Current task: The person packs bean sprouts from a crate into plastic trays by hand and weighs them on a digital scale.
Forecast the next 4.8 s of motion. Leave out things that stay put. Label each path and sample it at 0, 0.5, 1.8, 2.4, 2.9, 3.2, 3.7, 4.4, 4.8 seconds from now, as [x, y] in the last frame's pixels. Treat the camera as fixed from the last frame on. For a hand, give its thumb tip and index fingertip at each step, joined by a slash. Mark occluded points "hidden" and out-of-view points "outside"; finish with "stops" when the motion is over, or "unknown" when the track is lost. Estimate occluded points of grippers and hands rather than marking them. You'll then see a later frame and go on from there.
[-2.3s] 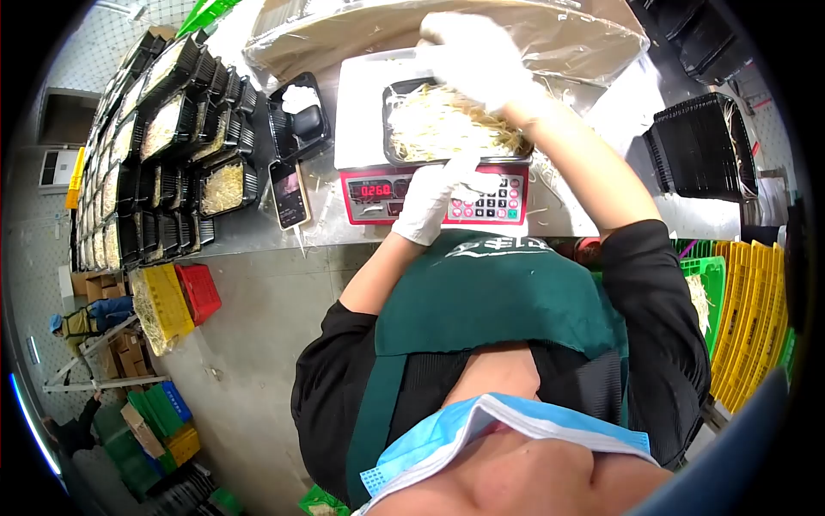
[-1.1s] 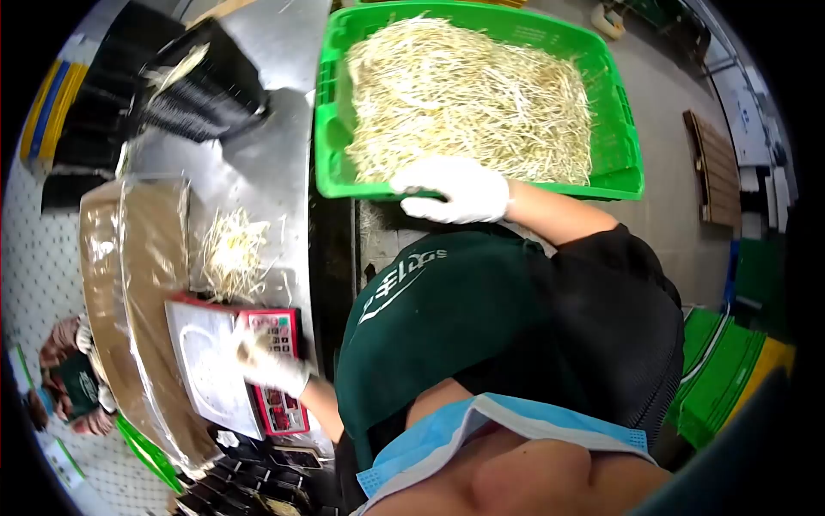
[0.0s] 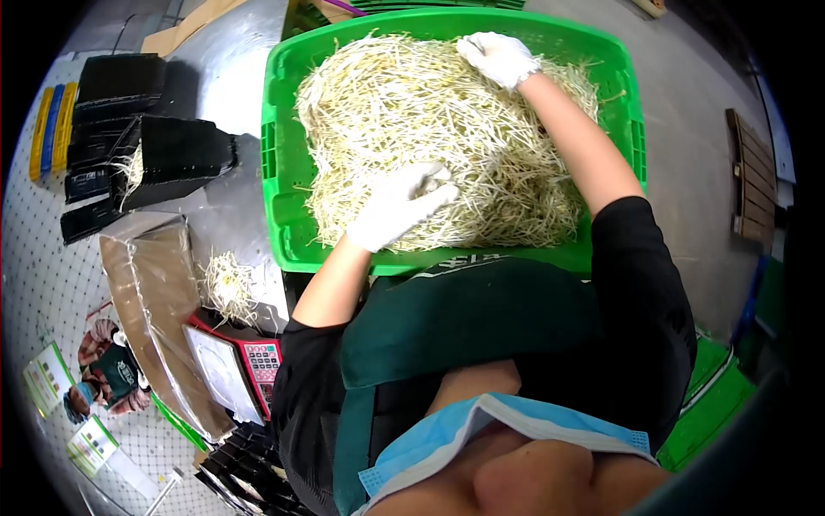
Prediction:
left hand: [454, 197]/[446, 180] [345, 59]/[326, 55] [308, 137]/[341, 146] [389, 162]/[398, 144] [385, 183]/[347, 151] [411, 239]/[401, 155] [406, 175]/[378, 117] [374, 182]/[384, 142] [375, 183]/[337, 120]
right hand: [453, 46]/[474, 54] [403, 73]/[440, 50] [363, 102]/[366, 98] [411, 116]/[375, 49] [401, 126]/[407, 85] [444, 226]/[413, 164] [462, 189]/[437, 130] [466, 124]/[469, 67] [378, 191]/[382, 102]

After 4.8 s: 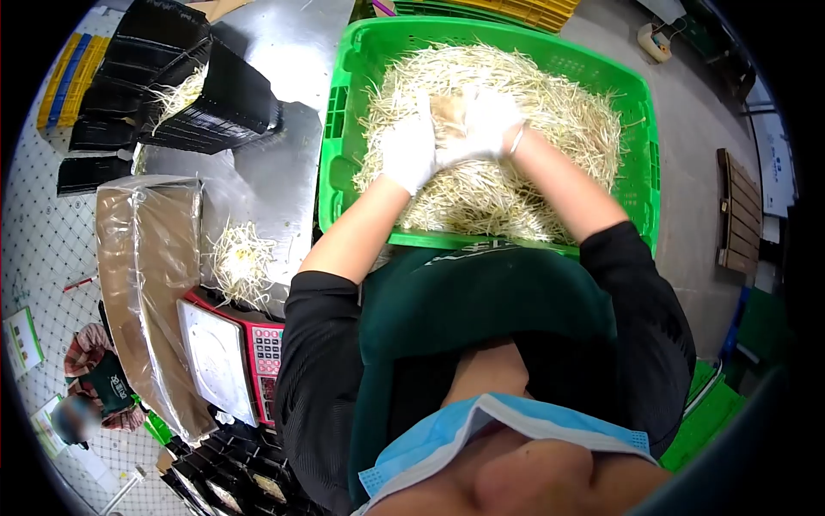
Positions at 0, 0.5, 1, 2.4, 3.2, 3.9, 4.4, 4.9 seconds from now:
black plastic tray with bean sprouts: [181, 94] [179, 91] [167, 95] [212, 364] [221, 356] [214, 350] [212, 352] [213, 359]
black plastic tray: hidden hidden hidden [130, 242] [166, 122] [227, 179] [190, 224] [170, 390]
handful of bean sprouts: [451, 119] [470, 125] [524, 102] [201, 348] [215, 348] [208, 334] [208, 337] [211, 354]
left hand: [438, 164]/[418, 96] [152, 101]/[132, 104] [117, 124]/[109, 130] [216, 393]/[205, 386] [210, 365]/[192, 364] [212, 354]/[184, 357] [213, 356]/[180, 359] [236, 450]/[222, 452]
right hand: [455, 165]/[464, 89] [473, 151]/[482, 100] [517, 129]/[522, 78] [220, 398]/[202, 379] [193, 117]/[195, 83] [273, 187]/[281, 180] [234, 232]/[238, 218] [179, 333]/[152, 336]

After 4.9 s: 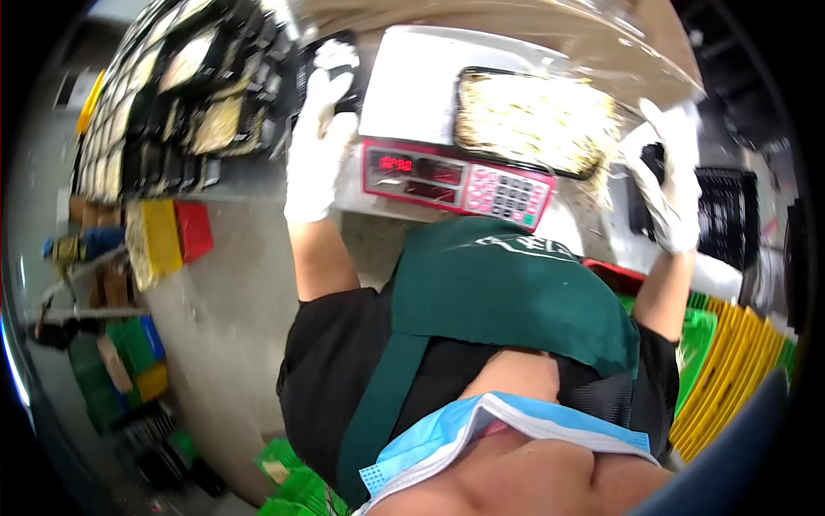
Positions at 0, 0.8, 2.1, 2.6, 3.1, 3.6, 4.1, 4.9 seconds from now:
black plastic tray with bean sprouts: [528, 123] [528, 123] [517, 114] stops
small tuft of bean sprouts: hidden hidden [574, 111] [618, 124] [658, 177] stops
left hand: [348, 123]/[330, 86] [384, 99]/[382, 76] [544, 125]/[548, 93] [537, 135]/[547, 93] [508, 104]/[508, 63] [498, 104]/[488, 53] [536, 123]/[535, 86] [537, 131]/[537, 78]
right hand: [637, 153]/[653, 108] [542, 120]/[545, 52] [573, 121]/[560, 75] [639, 135]/[631, 114] [673, 190]/[675, 175] [604, 92]/[595, 67] [559, 122]/[558, 83] [561, 204]/[560, 173]

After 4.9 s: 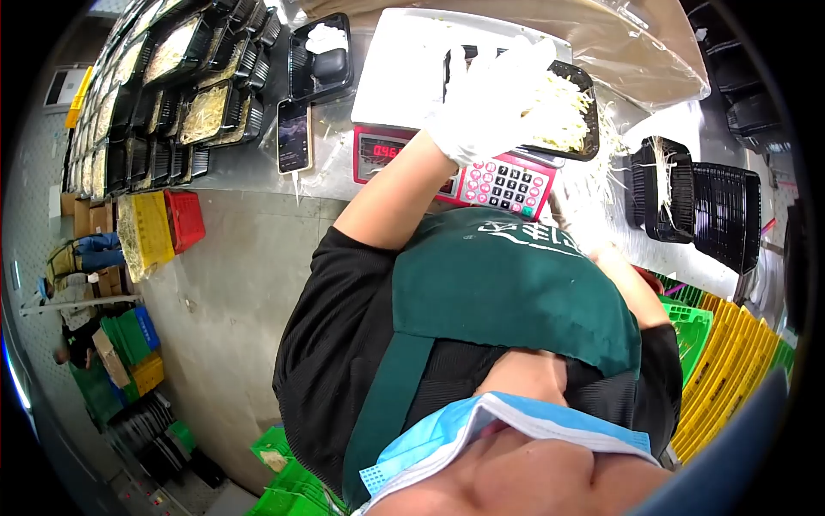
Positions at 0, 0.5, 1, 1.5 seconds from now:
handful of bean sprouts: [541, 110] [521, 104] [534, 110] [539, 106]
left hand: [541, 124]/[543, 68] [306, 54]/[300, 33] [539, 120]/[541, 79] [542, 112]/[529, 44]
right hand: [561, 196]/[562, 165] [649, 127]/[646, 104] [567, 30]/[573, 6] [572, 6]/[570, 7]

